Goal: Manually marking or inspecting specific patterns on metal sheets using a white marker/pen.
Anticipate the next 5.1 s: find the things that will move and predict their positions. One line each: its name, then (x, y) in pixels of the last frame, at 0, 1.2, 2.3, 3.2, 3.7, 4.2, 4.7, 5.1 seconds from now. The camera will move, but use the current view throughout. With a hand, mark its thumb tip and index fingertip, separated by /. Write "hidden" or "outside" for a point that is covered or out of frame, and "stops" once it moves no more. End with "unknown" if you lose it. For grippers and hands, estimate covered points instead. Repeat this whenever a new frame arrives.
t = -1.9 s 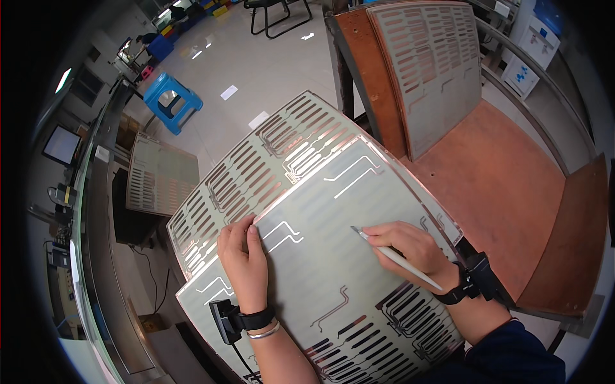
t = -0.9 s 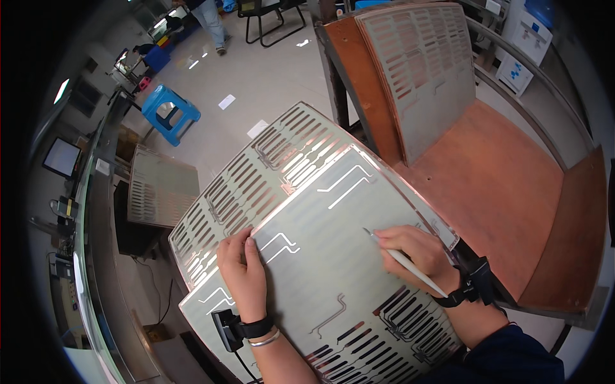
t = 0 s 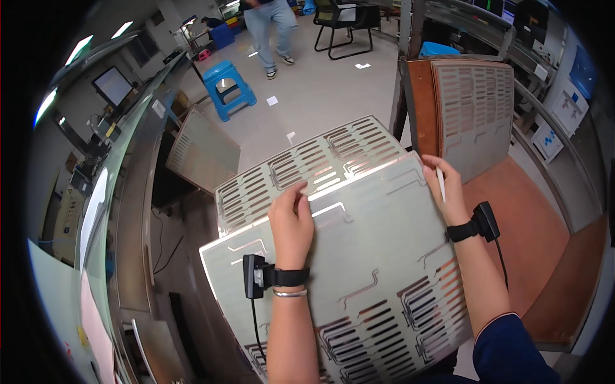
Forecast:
white pen-shaped craft knife: (441, 182) (344, 289) (298, 316) (495, 293) (541, 266) (584, 293) (574, 234) (504, 165)
pale green sheet with copper patterns: (351, 264) (316, 290) (309, 292) (334, 288) (398, 232) (536, 193) (524, 209) (492, 148)
pale green sheet with copper patterns: (312, 171) (312, 171) (312, 171) (312, 171) (312, 171) (312, 171) (331, 225) (329, 229)
left hand: (300, 200)/(300, 183) (224, 298)/(226, 287) (222, 304)/(222, 290) (223, 296)/(234, 297) (226, 247)/(231, 244) (351, 225)/(359, 210) (219, 302)/(225, 295) (224, 310)/(228, 306)
right hand: (425, 169)/(425, 159) (332, 286)/(317, 279) (301, 314)/(275, 311) (485, 277)/(481, 278) (543, 253)/(521, 243) (581, 266)/(578, 252) (562, 221)/(560, 215) (516, 133)/(510, 129)

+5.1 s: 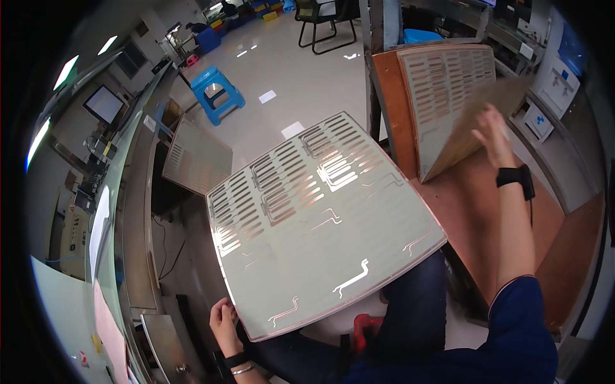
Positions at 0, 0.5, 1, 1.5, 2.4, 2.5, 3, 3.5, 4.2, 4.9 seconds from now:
white pen-shaped craft knife: (483, 146) (417, 217) (449, 210) (445, 263) (378, 338) (379, 338) (381, 336) (431, 207) (411, 284) (373, 302)
pale green sheet with copper patterns: (469, 130) (447, 108) stops
pale green sheet with copper patterns: (319, 221) (313, 221) (324, 240) (326, 251) (319, 246) (320, 246) (318, 247) (307, 244) (329, 267) (327, 266)
left hand: (223, 304)/(227, 300) (229, 292)/(230, 298) (262, 336)/(271, 339) (258, 342)/(270, 335) (240, 330)/(252, 327) (240, 330)/(252, 328) (241, 331)/(253, 329) (241, 335)/(251, 330) (252, 349)/(264, 350) (251, 350)/(263, 356)
right hand: (493, 113)/(489, 109) (411, 203)/(412, 185) (437, 202)/(431, 189) (422, 261)/(415, 246) (363, 337)/(352, 332) (362, 337)/(352, 333) (362, 340)/(353, 334) (419, 194)/(415, 179) (381, 274)/(374, 256) (358, 298)/(349, 293)

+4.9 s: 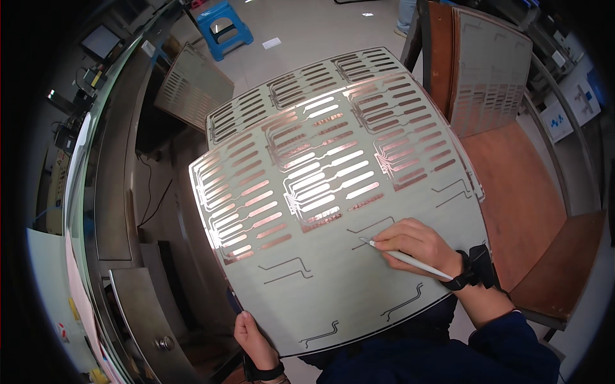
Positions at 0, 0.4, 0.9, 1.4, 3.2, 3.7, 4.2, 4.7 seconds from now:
white pen-shaped craft knife: (406, 258) (408, 255) (398, 267) (391, 267) (392, 247) (321, 274) (513, 206) (505, 238)
pale green sheet with copper patterns: (338, 213) (336, 212) (337, 213) (336, 212) hidden (340, 205) (344, 207) (375, 211)
right hand: (386, 253)/(381, 245) (387, 249)/(382, 241) (378, 264)/(371, 255) (372, 260)/(365, 254) (373, 240)/(368, 227) (327, 271)/(308, 257) (510, 189)/(511, 180) (491, 220)/(487, 214)

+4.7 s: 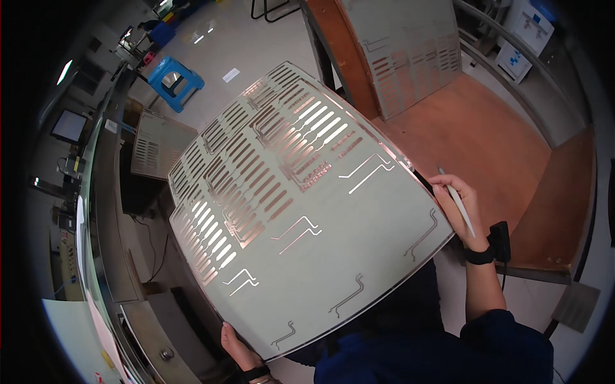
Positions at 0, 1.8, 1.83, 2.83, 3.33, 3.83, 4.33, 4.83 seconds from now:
white pen-shaped craft knife: (458, 203) hidden hidden (419, 177) (313, 284) (322, 288) (331, 322) (330, 320)
pale green sheet with copper patterns: (306, 216) (284, 196) (285, 196) (271, 209) (267, 216) stops
left hand: (223, 323)/(235, 318) (193, 250)/(180, 240) (195, 252)/(185, 241) (199, 251)/(202, 236) (203, 251)/(205, 239) stops
right hand: (435, 188)/(428, 183) (421, 88)/(404, 73) (416, 94)/(399, 79) (386, 174)/(372, 163) (303, 283)/(288, 279) (310, 291)/(299, 289) (319, 320)/(311, 323) (317, 319)/(312, 320)

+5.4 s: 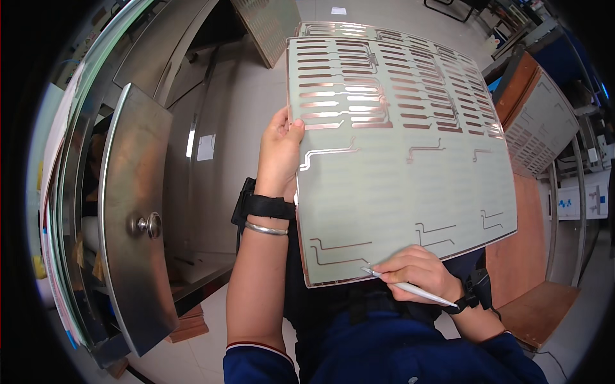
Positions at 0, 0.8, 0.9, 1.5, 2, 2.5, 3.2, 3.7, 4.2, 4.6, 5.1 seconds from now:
white pen-shaped craft knife: (410, 287) (405, 286) (412, 285) (435, 245) (416, 236) (417, 234) (356, 328) (457, 245) (453, 242) (462, 216) (459, 209)
left hand: (302, 119)/(302, 106) (298, 121)/(295, 105) (294, 121)/(293, 105) (286, 123)/(287, 107) (288, 124)/(288, 108) (288, 126)/(288, 108) (282, 125)/(282, 107) (275, 126)/(272, 107) stops
right hand: (387, 280)/(389, 279) (383, 279)/(382, 276) (390, 279)/(390, 274) (417, 237)/(418, 226) (398, 228)/(397, 220) (398, 226)/(397, 218) (346, 334)/(329, 326) (444, 236)/(451, 224) (442, 231)/(448, 224) (450, 205)/(458, 194) (448, 197)/(456, 185)

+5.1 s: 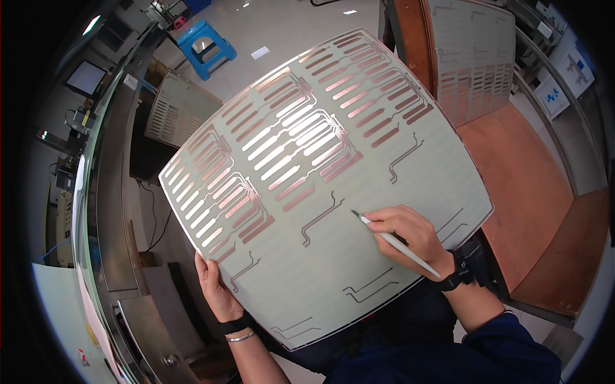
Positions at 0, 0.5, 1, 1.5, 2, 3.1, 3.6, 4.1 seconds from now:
white pen-shaped craft knife: (396, 243) (399, 243) (410, 241) (420, 177) (494, 205) (530, 230) (509, 236) (490, 271)
pale green sheet with copper patterns: (327, 188) (328, 187) (328, 185) (321, 188) (343, 176) (361, 202) (354, 226) (313, 232)
left hand: (210, 259)/(204, 237) (209, 260)/(204, 239) (207, 260)/(201, 240) (202, 259)/(197, 239) (201, 260)/(195, 240) (204, 293)/(197, 272) (207, 295)/(202, 276) (209, 302)/(207, 286)
right hand: (382, 233)/(376, 226) (385, 233)/(379, 226) (394, 232)/(391, 224) (412, 173)/(405, 156) (483, 191)/(477, 187) (522, 209)/(519, 202) (506, 217)/(499, 207) (480, 255)/(484, 240)

